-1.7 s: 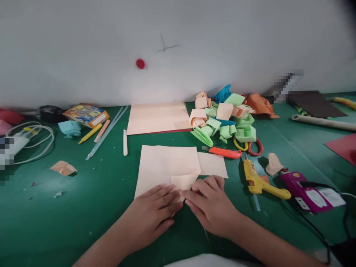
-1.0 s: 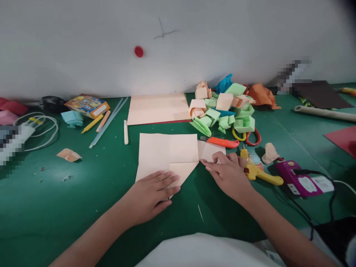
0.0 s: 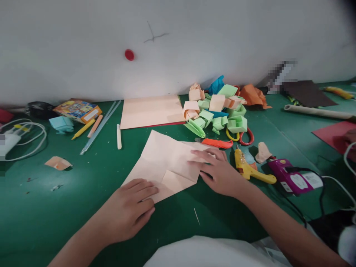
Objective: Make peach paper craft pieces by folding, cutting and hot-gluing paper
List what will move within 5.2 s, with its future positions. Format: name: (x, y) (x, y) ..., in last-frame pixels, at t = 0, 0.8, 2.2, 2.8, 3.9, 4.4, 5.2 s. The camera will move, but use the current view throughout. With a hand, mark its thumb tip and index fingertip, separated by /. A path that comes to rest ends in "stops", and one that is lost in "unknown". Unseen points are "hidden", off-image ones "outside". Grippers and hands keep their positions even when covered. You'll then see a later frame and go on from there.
left hand: (152, 203)/(155, 205) (157, 185)/(166, 182) (154, 207)/(178, 200) (157, 208)/(178, 200) (159, 209)/(180, 202) (161, 205)/(179, 202) (161, 210)/(178, 206)
right hand: (204, 170)/(190, 163) (195, 179)/(190, 180) (176, 172)/(171, 163) (176, 173)/(171, 163) (176, 172)/(172, 163) (185, 204)/(178, 196) (208, 162)/(203, 159)

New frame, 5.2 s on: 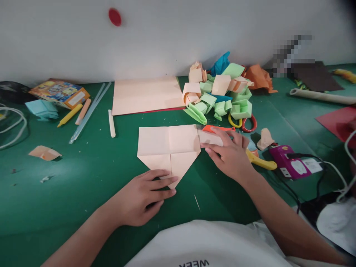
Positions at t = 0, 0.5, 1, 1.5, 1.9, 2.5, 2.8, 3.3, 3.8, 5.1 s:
peach origami paper square: (170, 153) (172, 154) (171, 150) (171, 149) (172, 150) (172, 148) (172, 148) (176, 150) (175, 149) (173, 145)
left hand: (160, 198)/(178, 194) (165, 195)/(179, 185) (145, 179)/(158, 174) (146, 171)/(154, 167) (145, 170)/(153, 165) (144, 169)/(155, 163) (145, 168)/(155, 162) (153, 165)/(163, 158) (169, 171)/(166, 158) (174, 176)/(170, 159)
right hand: (208, 149)/(202, 147) (205, 145)/(195, 138) (213, 151)/(196, 141) (203, 163)/(191, 155) (201, 166)/(188, 159) (208, 153)/(194, 159) (205, 159)/(193, 163) (209, 166)/(191, 167) (187, 161)/(188, 162) (179, 154)/(176, 148)

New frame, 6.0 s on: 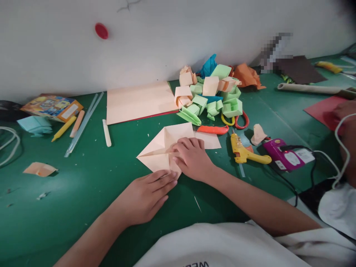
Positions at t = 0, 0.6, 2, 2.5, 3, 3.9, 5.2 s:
peach origami paper square: (168, 151) (169, 151) (170, 160) (168, 160) (168, 162) (167, 162) (161, 160)
left hand: (166, 196)/(180, 183) (164, 202)/(179, 183) (152, 183)/(160, 179) (137, 179)/(148, 181) (136, 179)/(144, 183) (156, 182)/(161, 167) (159, 190)/(170, 174)
right hand: (177, 158)/(174, 152) (186, 180)/(177, 177) (205, 166)/(189, 158) (204, 171)/(187, 161) (205, 165)/(188, 166) (194, 177)/(193, 178) (166, 163)/(166, 141)

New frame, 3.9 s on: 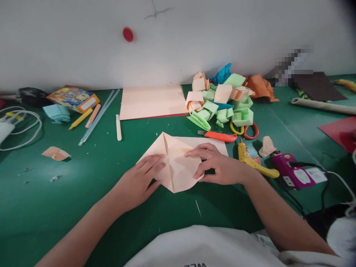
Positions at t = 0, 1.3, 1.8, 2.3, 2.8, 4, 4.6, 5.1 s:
peach origami paper square: (173, 162) (168, 158) (167, 157) (168, 159) (168, 159) (167, 159) (166, 164) (166, 162)
left hand: (160, 180)/(166, 166) (162, 188)/(175, 173) (163, 196)/(178, 185) (163, 197)/(176, 184) (163, 197)/(178, 184) (163, 197)/(178, 184) (162, 191)/(173, 183) (162, 185)/(170, 175)
right hand: (198, 179)/(196, 181) (171, 162)/(174, 141) (171, 162)/(174, 142) (181, 199)/(172, 191) (189, 191)/(179, 186) (189, 161)/(184, 144) (181, 175)/(175, 153) (183, 180)/(173, 164)

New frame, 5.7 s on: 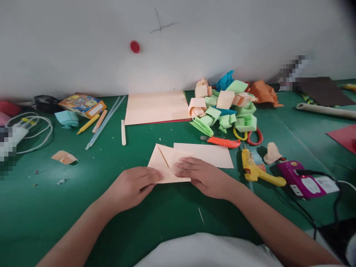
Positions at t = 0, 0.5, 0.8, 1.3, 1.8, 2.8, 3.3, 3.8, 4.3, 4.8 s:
peach origami paper square: (169, 165) (174, 160) (173, 160) (174, 159) (173, 162) (171, 164) stops
left hand: (155, 182)/(166, 179) (158, 176)/(164, 172) (154, 168)/(159, 168) (160, 163)/(162, 149) (163, 163)/(164, 161) (162, 185)/(173, 173) (166, 185)/(172, 176) (173, 199)/(171, 176) (180, 211)/(175, 177) (167, 182)/(168, 179)
right hand: (191, 178)/(174, 176) (189, 169)/(187, 172) (191, 163)/(189, 165) (190, 157)/(186, 156) (190, 160)/(186, 159) (199, 177)/(186, 168) (199, 176)/(182, 170) (195, 179)/(181, 168) (183, 198)/(177, 174) (190, 174)/(185, 168)

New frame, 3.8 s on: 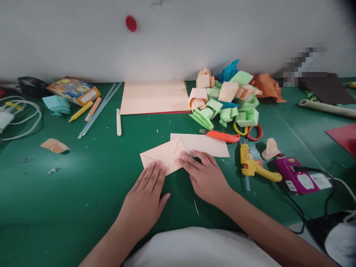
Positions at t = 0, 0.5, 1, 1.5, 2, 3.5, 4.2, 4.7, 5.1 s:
peach origami paper square: (165, 156) (165, 157) (165, 157) (167, 156) (168, 162) (172, 173) (174, 174) (175, 174) (176, 164)
left hand: (167, 191)/(167, 168) (174, 203)/(170, 170) (162, 174)/(163, 172) (158, 158)/(162, 140) (156, 156)/(155, 152) (166, 181)/(174, 173) (168, 194)/(174, 170) (163, 173)/(169, 160) (161, 157)/(164, 148)
right hand: (191, 172)/(177, 161) (178, 191)/(173, 167) (186, 167)/(182, 161) (178, 149)/(171, 143) (180, 154)/(177, 156) (187, 188)/(172, 176) (179, 205)/(175, 174) (198, 189)/(190, 175) (194, 157)/(187, 154)

